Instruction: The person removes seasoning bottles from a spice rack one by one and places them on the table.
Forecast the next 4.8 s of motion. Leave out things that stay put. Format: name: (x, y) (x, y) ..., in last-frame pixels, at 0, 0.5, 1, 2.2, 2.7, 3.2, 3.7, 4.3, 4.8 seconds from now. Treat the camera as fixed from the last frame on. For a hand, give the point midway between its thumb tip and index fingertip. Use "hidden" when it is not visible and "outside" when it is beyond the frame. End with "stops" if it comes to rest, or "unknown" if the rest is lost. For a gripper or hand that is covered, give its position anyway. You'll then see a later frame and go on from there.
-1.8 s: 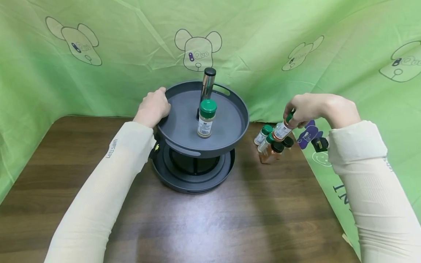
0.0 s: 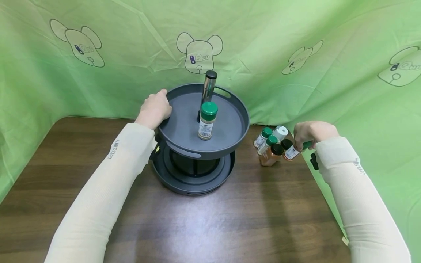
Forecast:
green-capped bottle of red spice: (294, 151) (290, 153) (286, 157) (284, 161) stops
right hand: (306, 149) (300, 152) (295, 155) (291, 159) (291, 157) (293, 153) (291, 147) (286, 129) (282, 112)

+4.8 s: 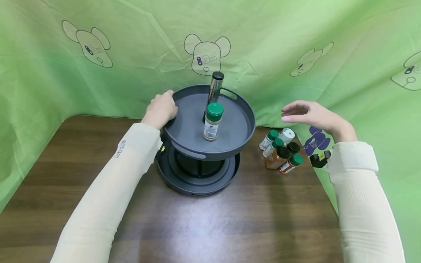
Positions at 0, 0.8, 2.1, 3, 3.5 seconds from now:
right hand: (290, 115) (277, 100) (226, 113) (206, 117) (195, 123)

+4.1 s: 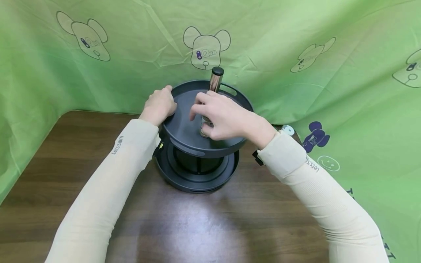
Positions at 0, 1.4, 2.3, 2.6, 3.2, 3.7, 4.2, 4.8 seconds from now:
green-capped bottle of beige spice: hidden (214, 118) (232, 106) (244, 99) (257, 102) (265, 107) (277, 102) (287, 115)

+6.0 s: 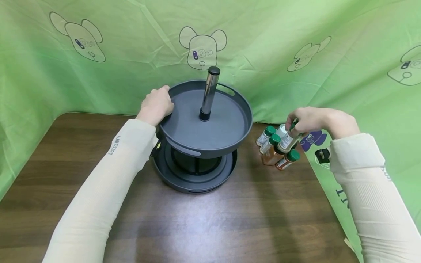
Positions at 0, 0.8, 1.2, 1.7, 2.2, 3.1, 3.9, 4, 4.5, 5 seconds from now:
green-capped bottle of beige spice: (289, 139) (292, 153) (292, 155) (287, 159) (286, 161) (284, 164) stops
right hand: (296, 134) (300, 150) (299, 152) (296, 155) (294, 158) (291, 160) stops

